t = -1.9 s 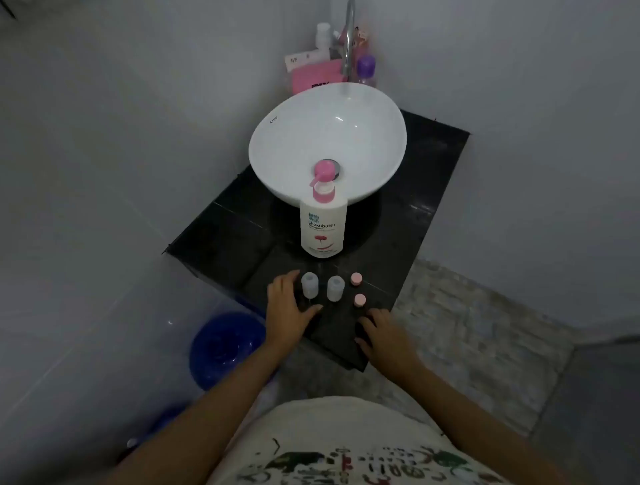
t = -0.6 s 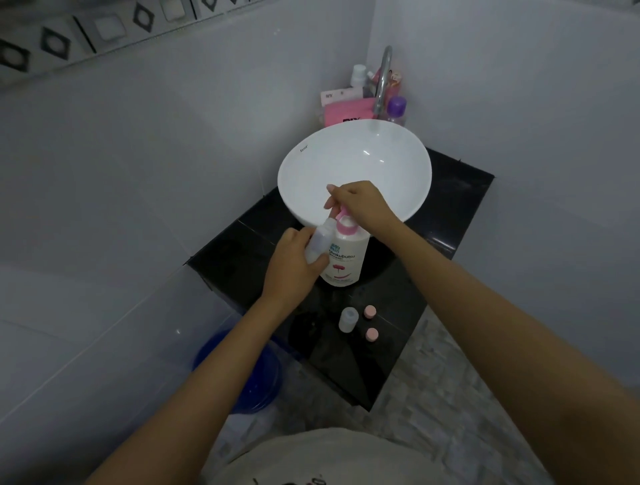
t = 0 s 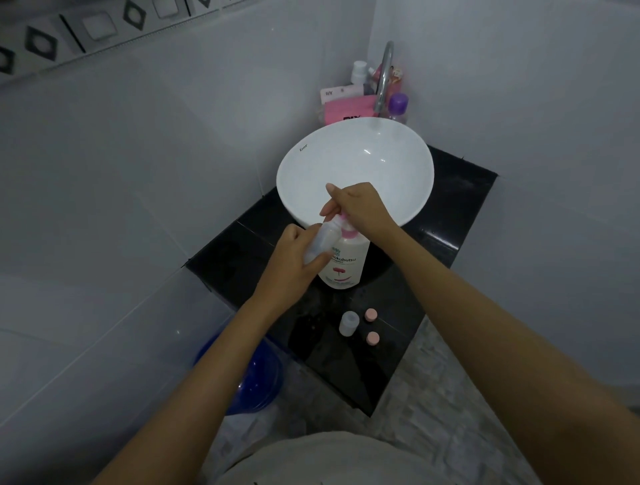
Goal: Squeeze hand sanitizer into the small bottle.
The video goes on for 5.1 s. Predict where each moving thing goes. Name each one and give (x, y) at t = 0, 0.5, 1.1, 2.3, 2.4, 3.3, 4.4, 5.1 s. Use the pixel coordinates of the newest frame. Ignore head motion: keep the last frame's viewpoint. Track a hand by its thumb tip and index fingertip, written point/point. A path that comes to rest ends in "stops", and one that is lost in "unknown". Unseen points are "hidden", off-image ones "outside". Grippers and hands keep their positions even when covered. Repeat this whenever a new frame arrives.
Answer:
right hand: (328, 186)/(323, 214) (333, 188)/(321, 215) (335, 195)/(321, 219) (339, 185)/(325, 208) stops

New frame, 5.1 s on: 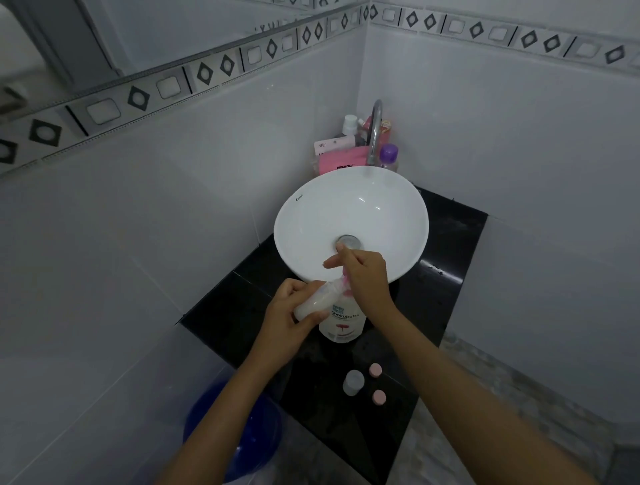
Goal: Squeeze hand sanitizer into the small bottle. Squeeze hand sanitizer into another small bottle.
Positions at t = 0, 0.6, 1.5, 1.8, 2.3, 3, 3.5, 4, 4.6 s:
small translucent bottle: (319, 300) (321, 300) (313, 305) (308, 308) (316, 328) (321, 382) stops
small translucent bottle: (353, 383) (353, 383) (353, 383) (353, 383) (353, 383) (353, 383) (354, 384) (336, 338) (322, 311)
left hand: (326, 309)/(324, 278) (328, 310)/(326, 278) (319, 312)/(316, 281) (315, 317)/(311, 285) (324, 336)/(318, 312) (329, 394)/(324, 372) (359, 392)/(358, 367) (340, 339)/(341, 324) (333, 312)/(330, 287)
right hand: (342, 244)/(328, 264) (344, 244)/(328, 264) (345, 246)/(328, 263) (337, 242)/(329, 257) (358, 258)/(353, 264) (350, 257)/(344, 272) (348, 257)/(342, 270) (336, 247)/(332, 262) (333, 251)/(328, 273)

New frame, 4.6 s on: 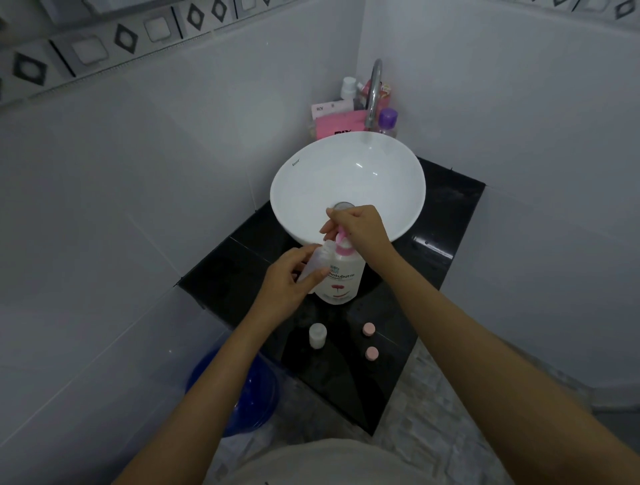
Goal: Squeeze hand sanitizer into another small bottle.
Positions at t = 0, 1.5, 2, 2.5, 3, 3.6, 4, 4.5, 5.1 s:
small translucent bottle: (317, 265) (315, 254) stops

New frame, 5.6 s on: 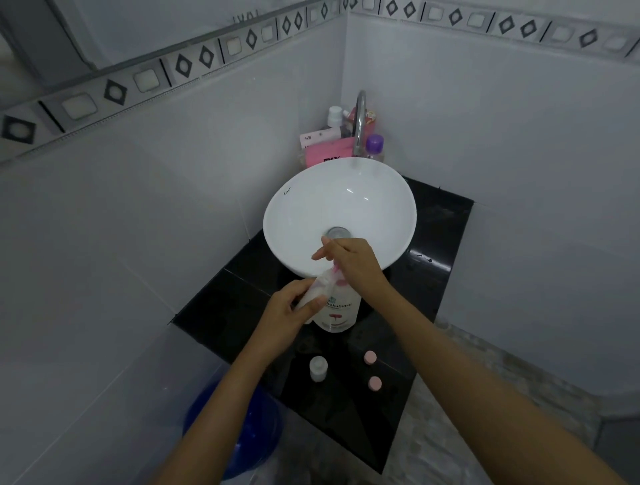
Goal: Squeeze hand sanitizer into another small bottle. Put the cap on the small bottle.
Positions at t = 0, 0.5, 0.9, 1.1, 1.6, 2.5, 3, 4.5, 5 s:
small translucent bottle: (317, 291) (310, 297) (312, 295) (308, 301) (318, 324) (321, 370) (327, 367) (352, 378) (349, 376)
small pink cap: (370, 357) (370, 357) (370, 357) (370, 357) (370, 357) (370, 360) (372, 343) (385, 367) (381, 364)
left hand: (326, 296)/(330, 275) (318, 297)/(321, 276) (321, 295)/(323, 275) (317, 299)/(318, 278) (328, 326)/(329, 303) (331, 376)/(328, 354) (336, 373)/(334, 351) (367, 385)/(369, 359) (362, 382)/(365, 358)
right hand: (325, 236)/(313, 256) (328, 235)/(314, 255) (327, 234)/(315, 253) (325, 233)/(317, 252) (373, 250)/(367, 256) (365, 360)/(375, 356) (377, 341)/(368, 333) (388, 364)/(382, 360) (380, 360)/(377, 352)

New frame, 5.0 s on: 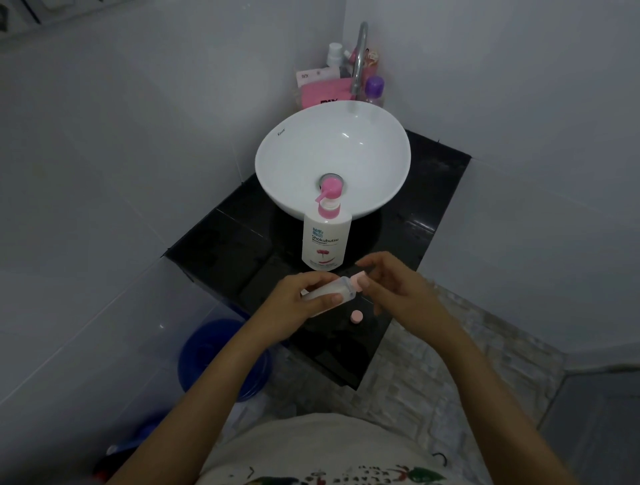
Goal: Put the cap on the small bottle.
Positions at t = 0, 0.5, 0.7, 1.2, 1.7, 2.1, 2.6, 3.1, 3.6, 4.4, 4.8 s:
small translucent bottle: (303, 297) (303, 297) (303, 297) (303, 297) (303, 297) (303, 297) (303, 301) (300, 291) (295, 277) (331, 293) (337, 299)
small translucent bottle: (330, 295) (330, 296) (330, 296) (331, 296) (335, 296) (334, 304) (334, 312) stops
small pink cap: (359, 281) (358, 285) (358, 285) (359, 285) (355, 280) (337, 293) (337, 298) (337, 298) (337, 298) hidden hidden
small pink cap: (356, 316) (356, 316) (356, 316) (356, 316) (356, 316) (356, 316) (356, 315) (356, 315) (357, 281) (360, 280) (365, 290)
left hand: (341, 297)/(346, 280) (342, 299)/(346, 281) (342, 298)/(346, 282) (343, 298)/(347, 280) (338, 301)/(334, 278) (301, 298)/(299, 285) (309, 318)/(303, 288) (305, 301)/(299, 283) (298, 284)/(291, 262) (334, 299)/(341, 273) (341, 306)/(347, 282)
right hand: (359, 278)/(357, 272) (357, 280)/(357, 281) (357, 282)/(355, 282) (358, 283)/(353, 282) (354, 277)/(353, 277) (335, 293)/(338, 286) (339, 308)/(345, 286) (350, 317)/(359, 306) (356, 278)/(357, 275) (356, 266)/(360, 281) (360, 277)/(360, 277)

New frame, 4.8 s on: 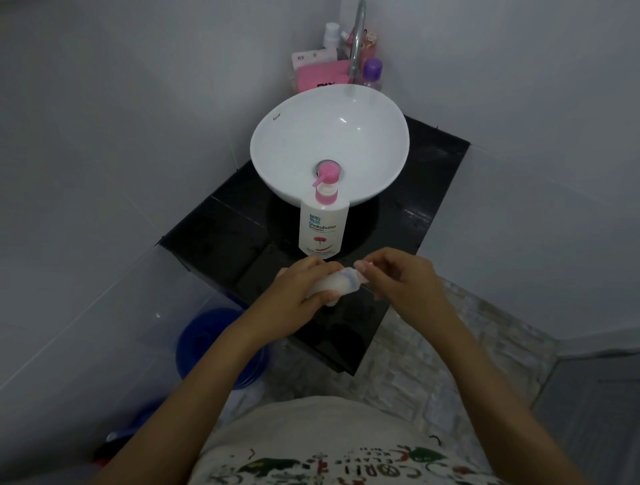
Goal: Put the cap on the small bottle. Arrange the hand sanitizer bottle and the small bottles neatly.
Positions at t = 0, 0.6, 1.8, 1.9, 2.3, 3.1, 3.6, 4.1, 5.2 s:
small translucent bottle: (335, 285) (331, 283) (338, 282) (338, 282) (339, 282) (337, 284) (334, 294) (308, 289) (308, 293)
small pink cap: (363, 275) (363, 270) (366, 271) (367, 270) (369, 269) (367, 271) (358, 274) (309, 280) (309, 285)
left hand: (339, 292)/(345, 268) (335, 289)/(341, 264) (342, 287)/(350, 265) (342, 288)/(351, 265) (344, 286)/(353, 264) (340, 290)/(350, 268) (338, 302)/(345, 277) (310, 301)/(310, 281) (314, 236)/(314, 214)
right hand: (358, 262)/(358, 262) (359, 273)/(359, 269) (362, 262)/(366, 279) (362, 266)/(361, 270) (364, 266)/(362, 263) (364, 271)/(357, 267) (352, 275)/(351, 273) (344, 282)/(349, 263) (329, 237)/(331, 215)

